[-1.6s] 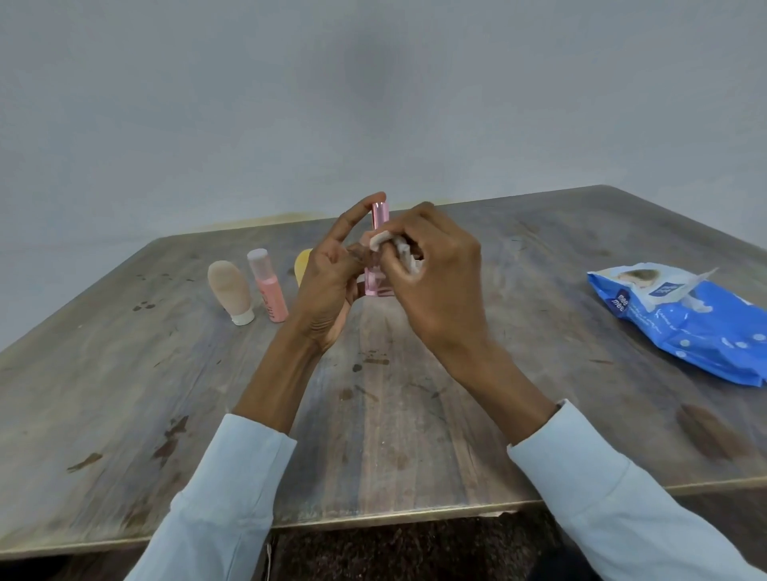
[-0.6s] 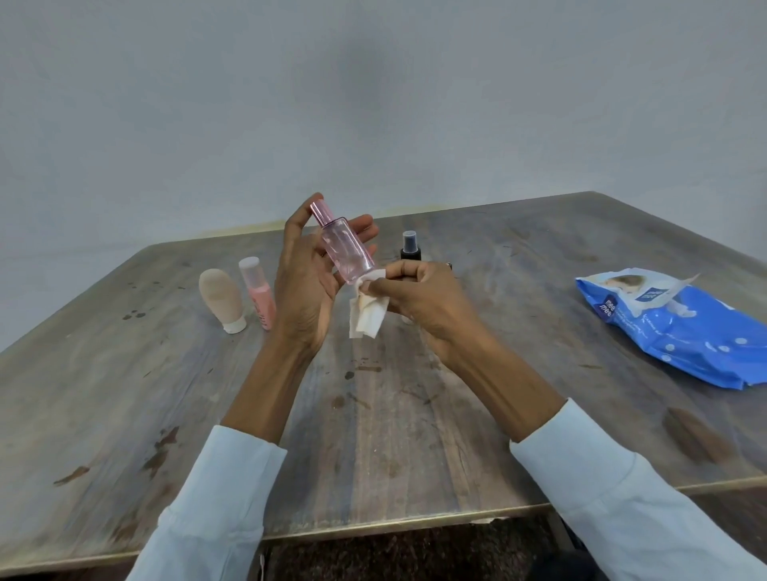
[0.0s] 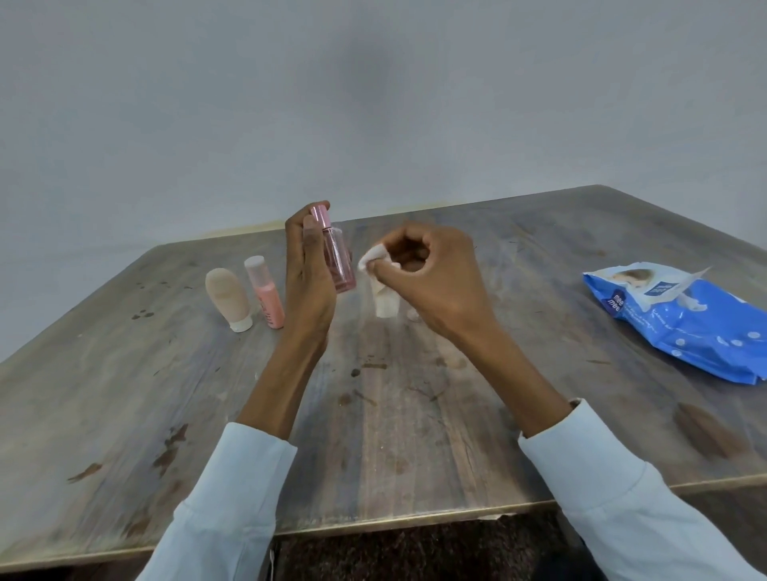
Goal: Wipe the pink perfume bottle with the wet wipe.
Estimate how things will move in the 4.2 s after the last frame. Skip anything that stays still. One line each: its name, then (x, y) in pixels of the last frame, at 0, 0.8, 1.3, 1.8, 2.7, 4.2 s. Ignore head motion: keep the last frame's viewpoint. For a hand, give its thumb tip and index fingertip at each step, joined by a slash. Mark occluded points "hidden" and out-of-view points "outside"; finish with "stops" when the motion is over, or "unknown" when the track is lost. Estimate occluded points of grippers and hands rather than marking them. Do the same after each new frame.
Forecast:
pink glass perfume bottle: (336, 253) (334, 250) (361, 271) (353, 271) (359, 266) (328, 272)
white wet wipe: (382, 278) (358, 305) (389, 259) (390, 270) (401, 261) (376, 299)
left hand: (310, 220)/(323, 209) (313, 224)/(328, 211) (356, 232)/(375, 229) (349, 230)/(373, 223) (386, 247)/(380, 212) (319, 230)/(322, 223)
right hand: (373, 266)/(377, 262) (351, 288)/(341, 289) (382, 246)/(381, 242) (379, 246)/(378, 243) (386, 251)/(380, 246) (370, 277)/(363, 276)

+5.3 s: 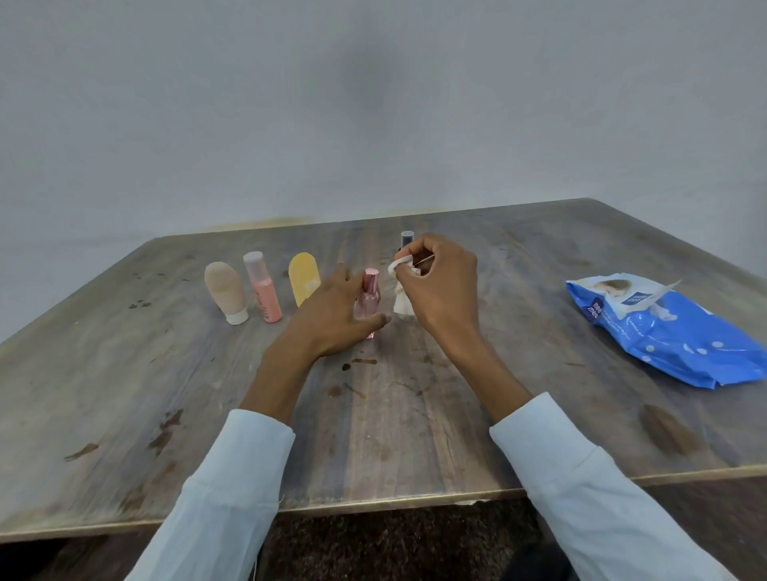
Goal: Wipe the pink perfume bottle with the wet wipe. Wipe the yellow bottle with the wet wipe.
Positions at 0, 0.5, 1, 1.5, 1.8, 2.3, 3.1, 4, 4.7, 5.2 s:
white wet wipe: (401, 285) (401, 283) (399, 282) (394, 283) (393, 282) (392, 283) (405, 245) (367, 247) (359, 267) (390, 232)
yellow squeeze bottle with white cap: (304, 279) (304, 279) (304, 279) (304, 279) (304, 279) (319, 276) (356, 247) (330, 248) (332, 251) (364, 260)
left hand: (388, 311)/(372, 293) (393, 293)/(368, 251) (303, 260)/(295, 240) (320, 298)/(290, 255) (316, 312)/(293, 255) (316, 315)/(299, 251) (392, 301)/(353, 218) (381, 297)/(337, 221) (380, 303)/(340, 229) (402, 312)/(374, 232)
right hand: (404, 263)/(400, 263) (406, 261)/(403, 258) (402, 260)/(399, 257) (400, 262)/(394, 260) (400, 262)/(393, 260) (400, 264)/(393, 260) (409, 243)/(409, 235) (377, 255)/(367, 235) (373, 271)/(359, 263) (396, 237)/(395, 227)

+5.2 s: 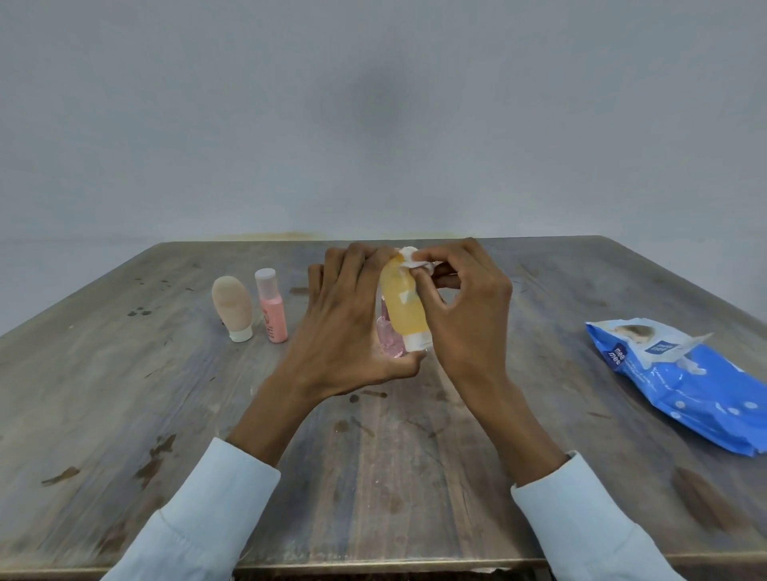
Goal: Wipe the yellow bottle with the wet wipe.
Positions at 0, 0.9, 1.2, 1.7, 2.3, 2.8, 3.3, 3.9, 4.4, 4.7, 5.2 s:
white wet wipe: (415, 261) (406, 264) (380, 283) (415, 262) (412, 260) (398, 264) (427, 248) (409, 261) (387, 281) (393, 275) (406, 265)
yellow squeeze bottle with white cap: (405, 301) (393, 285) (369, 271) (404, 294) (382, 267) (378, 273) (363, 264) (373, 276) (377, 293) (378, 294) (388, 306)
left hand: (421, 346)/(397, 260) (412, 333)/(375, 244) (399, 316)/(352, 234) (423, 342)/(387, 251) (411, 314)/(356, 233) (408, 319)/(359, 224) (374, 324)/(364, 224) (384, 336)/(374, 236) (381, 346)/(382, 251) (376, 347)/(386, 256) (381, 361)/(395, 272)
right hand: (420, 267)/(421, 257) (422, 270)/(417, 258) (408, 288)/(390, 280) (428, 262)/(425, 255) (420, 266)/(422, 260) (411, 272)/(410, 261) (436, 253)/(441, 225) (434, 262)/(415, 251) (388, 280)/(388, 270) (392, 274)/(393, 264) (405, 267)/(405, 259)

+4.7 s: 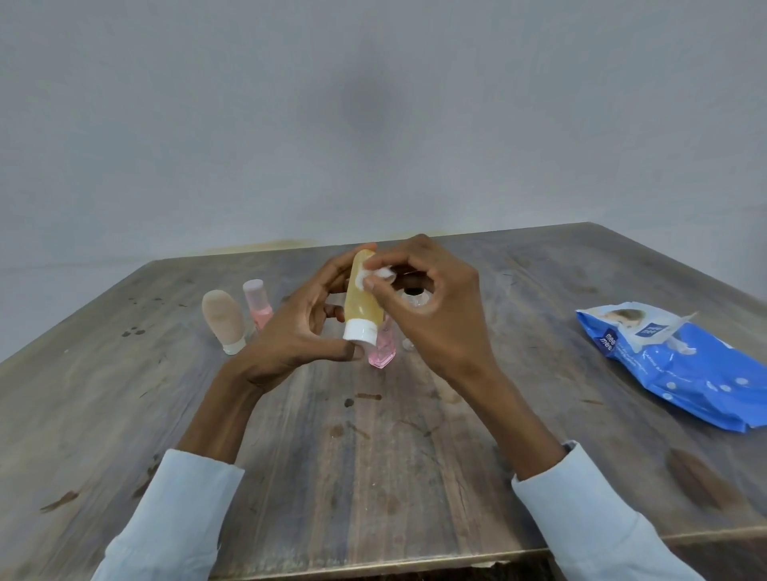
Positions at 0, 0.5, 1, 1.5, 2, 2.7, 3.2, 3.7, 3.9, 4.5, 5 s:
white wet wipe: (375, 278) (388, 266) (382, 266) (373, 272) (392, 245) (394, 247) (373, 257) (405, 241) (370, 262) (382, 236) (391, 232)
yellow squeeze bottle with white cap: (363, 297) (374, 308) (347, 282) (343, 268) (380, 262) (379, 280) (345, 251) (393, 281) (368, 277) (391, 280) (377, 256)
left hand: (365, 350)/(369, 259) (370, 363)/(379, 274) (351, 343)/(358, 253) (362, 321)/(345, 232) (397, 306)/(371, 219) (394, 323)/(370, 230) (378, 284)/(319, 208) (405, 327)/(376, 237) (391, 316)/(351, 231) (414, 322)/(372, 239) (408, 304)/(348, 215)
right hand: (374, 276)/(374, 267) (387, 269)/(386, 260) (384, 271)/(384, 261) (379, 283)/(376, 271) (389, 245)/(390, 236) (395, 247)/(390, 241) (382, 267)/(378, 255) (399, 240)/(401, 238) (381, 266)/(368, 263) (392, 233)/(385, 229) (399, 250)/(395, 242)

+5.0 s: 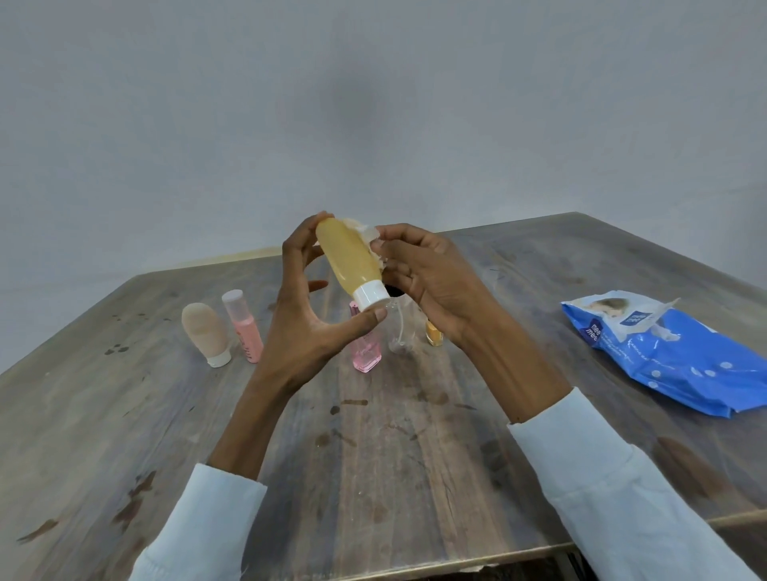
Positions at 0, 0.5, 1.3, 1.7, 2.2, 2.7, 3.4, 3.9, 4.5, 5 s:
white wet wipe: (366, 235) (364, 245) (374, 240) (363, 249) (352, 247) (347, 241) (347, 236) (360, 248) (349, 258) (324, 259)
yellow squeeze bottle with white cap: (351, 260) (343, 259) (354, 272) (338, 284) (344, 286) (340, 284) (344, 280) (328, 270) (291, 262) (284, 264)
left hand: (385, 307)/(320, 220) (368, 301)/(322, 220) (350, 309)/(357, 255) (349, 278)/(346, 269) (351, 284)/(356, 276) (350, 279)/(355, 270) (347, 270)/(355, 265) (323, 263)/(337, 265) (305, 250)/(290, 251) (290, 252)/(291, 251)
right hand: (375, 253)/(371, 245) (372, 251)/(367, 245) (381, 248)/(377, 239) (370, 250)/(363, 244) (363, 247)/(357, 241) (366, 250)/(364, 239) (363, 247)/(363, 236) (368, 250)/(369, 239) (351, 260)/(350, 253) (338, 267)/(333, 257)

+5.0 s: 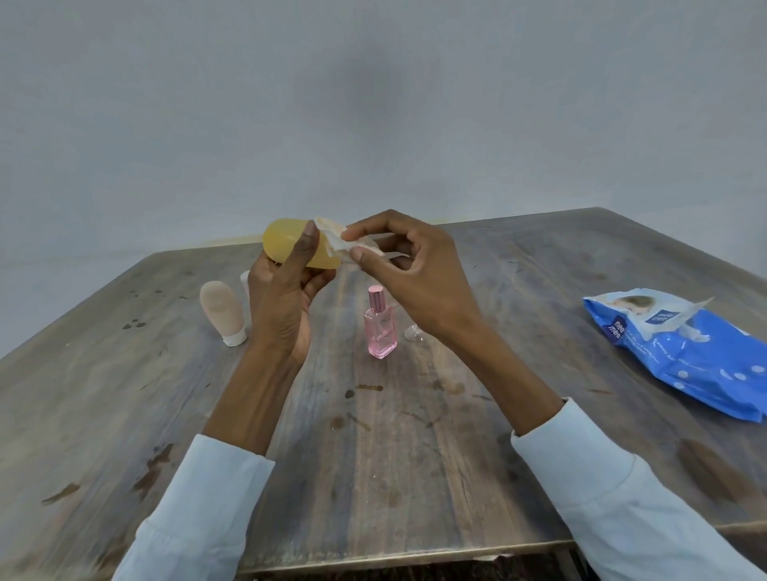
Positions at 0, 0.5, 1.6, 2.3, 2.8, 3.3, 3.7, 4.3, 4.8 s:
white wet wipe: (348, 241) (369, 220) (345, 240) (352, 247) (379, 246) (380, 242) (340, 252) (347, 234) (342, 236)
yellow squeeze bottle with white cap: (306, 244) (321, 242) (301, 239) (302, 236) (324, 236) (327, 239) (301, 243) (311, 236) (307, 235)
left hand: (312, 232)/(313, 232) (336, 242)/(319, 231) (316, 223)/(310, 227) (315, 231)/(303, 222) (337, 237)/(314, 227) (342, 243)/(315, 227) (314, 226)/(308, 234) (328, 230)/(320, 232) (314, 225)/(328, 228)
right hand: (361, 249)/(356, 239) (370, 235)/(381, 233) (359, 249)/(364, 244) (353, 260)/(358, 246) (384, 233)/(350, 257) (375, 229)/(359, 273) (343, 258)/(369, 256) (356, 237)/(356, 260) (361, 228)/(351, 264)

